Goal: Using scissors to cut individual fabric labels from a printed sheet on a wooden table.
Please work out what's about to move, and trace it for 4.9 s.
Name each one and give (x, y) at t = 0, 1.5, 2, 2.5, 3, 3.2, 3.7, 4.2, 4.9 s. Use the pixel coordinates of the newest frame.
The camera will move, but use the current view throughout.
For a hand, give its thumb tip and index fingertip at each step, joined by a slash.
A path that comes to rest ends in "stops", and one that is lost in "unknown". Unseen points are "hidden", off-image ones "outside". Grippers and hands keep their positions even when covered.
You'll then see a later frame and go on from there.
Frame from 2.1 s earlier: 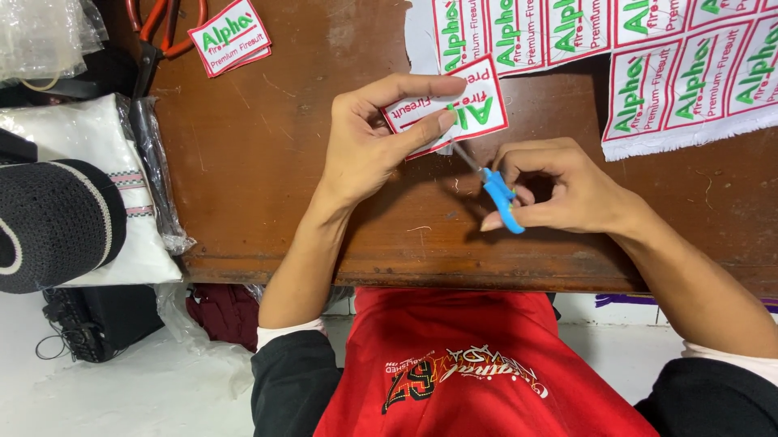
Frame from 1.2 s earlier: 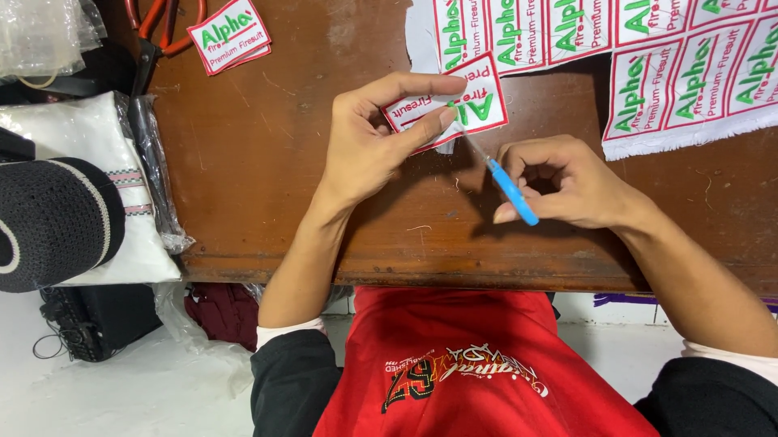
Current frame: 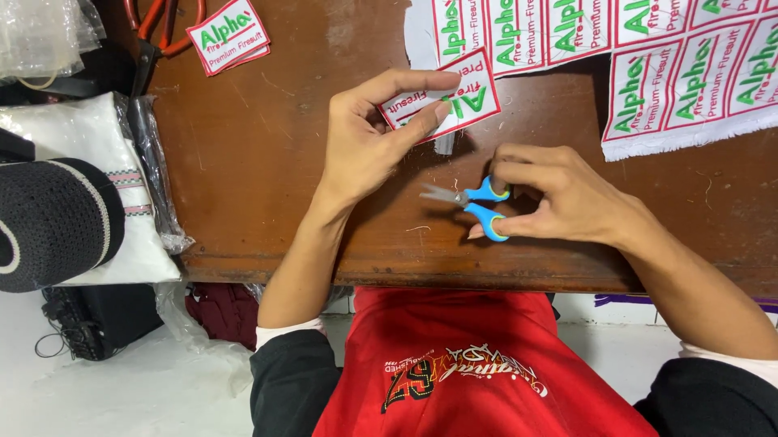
small blue-handled scissors: (472, 202) (571, 101) (547, 130) (510, 155) (508, 154) (499, 169) (589, 78) (591, 76) (583, 90)
red-bordered Alpha fabric label: (440, 100) (488, 114) (476, 82) (462, 68) (461, 68) (454, 63) (511, 112) (511, 106) (507, 125)
left hand: (445, 107)/(449, 82) (489, 133)/(493, 121) (466, 105)/(468, 97) (450, 94)/(452, 84) (447, 94)/(447, 83) (441, 89)/(444, 79) (491, 135)/(492, 126) (432, 129)/(441, 100) (493, 132)/(504, 123)
right hand: (478, 238)/(506, 198) (530, 132)/(587, 142) (526, 180)/(541, 176) (511, 193)/(512, 198) (510, 193)/(517, 198) (499, 213)/(527, 212) (544, 113)/(589, 130) (544, 106)/(592, 127) (539, 119)/(588, 140)

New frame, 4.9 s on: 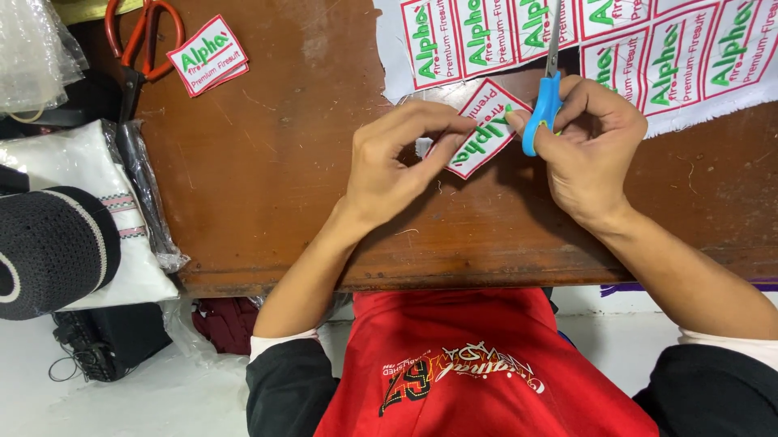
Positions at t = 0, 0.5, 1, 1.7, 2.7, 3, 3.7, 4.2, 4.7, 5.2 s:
small blue-handled scissors: (550, 86) (541, 97) (537, 97) (552, 81) (529, 89) (481, 165) (481, 164) (480, 163) stops
red-bordered Alpha fabric label: (477, 126) (473, 131) (471, 132) (480, 116) (450, 121) (431, 113) (432, 115) (431, 115) (430, 111) (438, 114)
left hand: (461, 134)/(471, 125) (474, 137)/(476, 125) (474, 135)/(466, 131) (437, 138)/(439, 125) (438, 121)/(427, 75) (419, 114)/(412, 81) (418, 117)/(412, 92) (420, 118)/(416, 96) (418, 116)/(419, 101) (419, 115)/(424, 110)
right hand: (511, 117)/(559, 135) (503, 129)/(548, 143) (502, 129)/(547, 145) (517, 110)/(561, 134) (498, 134)/(525, 138) (486, 213)/(496, 203) (490, 202)/(496, 205) (491, 200)/(499, 206) (488, 199)/(498, 203) (485, 198)/(496, 195)

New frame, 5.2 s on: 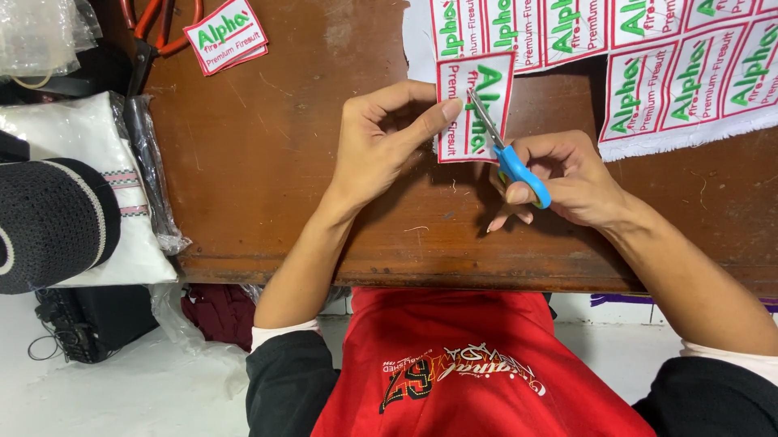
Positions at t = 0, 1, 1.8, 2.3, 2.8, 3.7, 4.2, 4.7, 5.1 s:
red-bordered Alpha fabric label: (473, 108) (463, 110) (459, 111) (458, 112) (458, 114) (452, 113) (456, 116) stops
left hand: (454, 108)/(458, 103) (450, 105)/(452, 97) (447, 106)/(448, 101) (444, 108)/(445, 103) (445, 109)/(447, 101) (441, 105)/(438, 108) (444, 112)/(443, 106) (443, 110)/(440, 113) (446, 112)/(443, 112)
right hand: (511, 197)/(520, 195) (511, 200)/(525, 201) (505, 197)/(520, 199) (498, 196)/(507, 193) (499, 202)/(513, 197) (500, 204)/(518, 201) (501, 204)/(523, 204) (494, 203)/(509, 195) (500, 197)/(518, 194)

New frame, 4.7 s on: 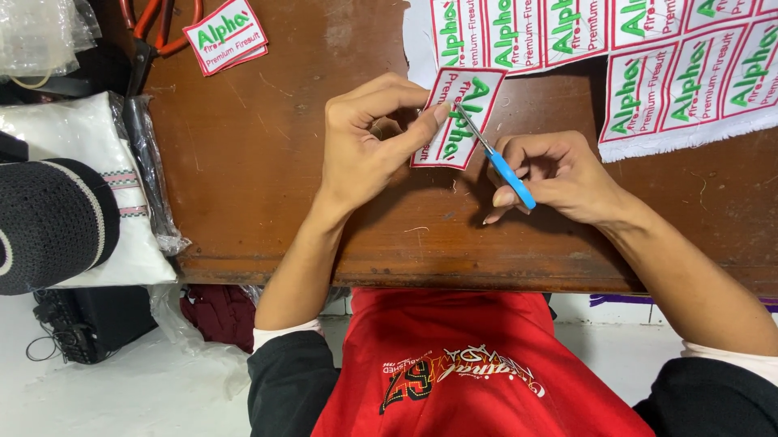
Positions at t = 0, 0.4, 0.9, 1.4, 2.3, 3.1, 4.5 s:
small blue-handled scissors: (497, 159) (501, 156) (497, 157) (492, 143) stops
left hand: (445, 110)/(442, 113) (447, 112)/(444, 112) (443, 106)/(445, 101) (444, 105)/(446, 105) (443, 108)/(448, 73) (434, 115)/(452, 83) (431, 114)/(449, 80)
right hand: (495, 203)/(510, 195) (501, 197)/(519, 194) (480, 196)/(521, 185) (482, 170)/(532, 159) (492, 159)/(541, 153) (498, 162)/(538, 145) (497, 157)/(537, 156)

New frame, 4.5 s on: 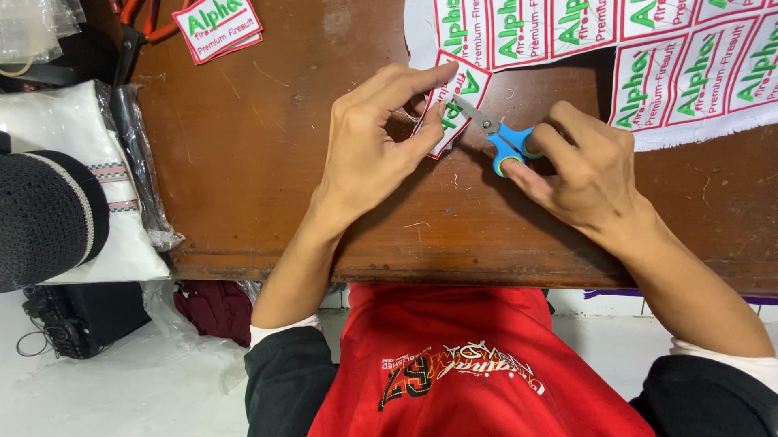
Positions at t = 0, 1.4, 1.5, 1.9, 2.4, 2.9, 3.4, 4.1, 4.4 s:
red-bordered Alpha fabric label: (449, 104) (450, 105) (449, 105) (449, 107) (447, 108) (446, 108) (441, 110) (430, 127) (428, 129)
left hand: (434, 107)/(453, 71) (437, 106)/(456, 72) (437, 105)/(456, 73) (436, 107)/(455, 74) (438, 107)/(454, 73) (437, 106)/(453, 73) (436, 109)/(457, 76) (423, 119)/(456, 88) (423, 118)/(455, 90)

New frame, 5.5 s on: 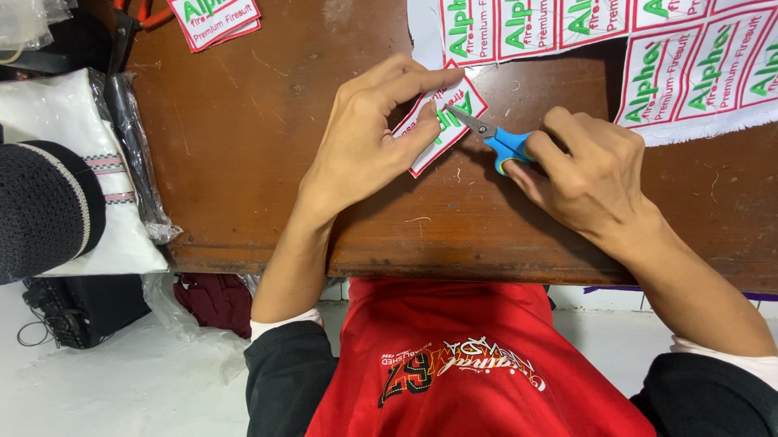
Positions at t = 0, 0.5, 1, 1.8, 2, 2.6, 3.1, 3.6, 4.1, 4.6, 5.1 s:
small blue-handled scissors: (496, 138) (506, 128) (551, 94) (567, 89) (563, 94) (577, 86) (566, 115) (508, 163) (513, 160) (515, 159) (513, 151)
red-bordered Alpha fabric label: (436, 119) (441, 108) (455, 89) (453, 86) (452, 79) (496, 92) (466, 60) (459, 72) (461, 81) (462, 85) (468, 76)
left hand: (425, 109)/(460, 75) (428, 100)/(459, 67) (440, 81)/outside (434, 79)/(421, 52) (430, 79)/(413, 47) (471, 140)/(485, 77) (460, 89)/(439, 60) (455, 95)/(445, 60) (454, 102)/(445, 67) (453, 102)/(450, 71) (463, 102)/(452, 65)
right hand: (501, 149)/(544, 153) (517, 141)/(551, 148) (526, 117)/(582, 135) (527, 137)/(555, 134) (530, 142)/(555, 132) (538, 125)/(592, 131) (540, 172)/(559, 157) (521, 204)/(507, 202) (528, 202)/(512, 204) (525, 198)/(513, 200) (513, 193)/(509, 189)

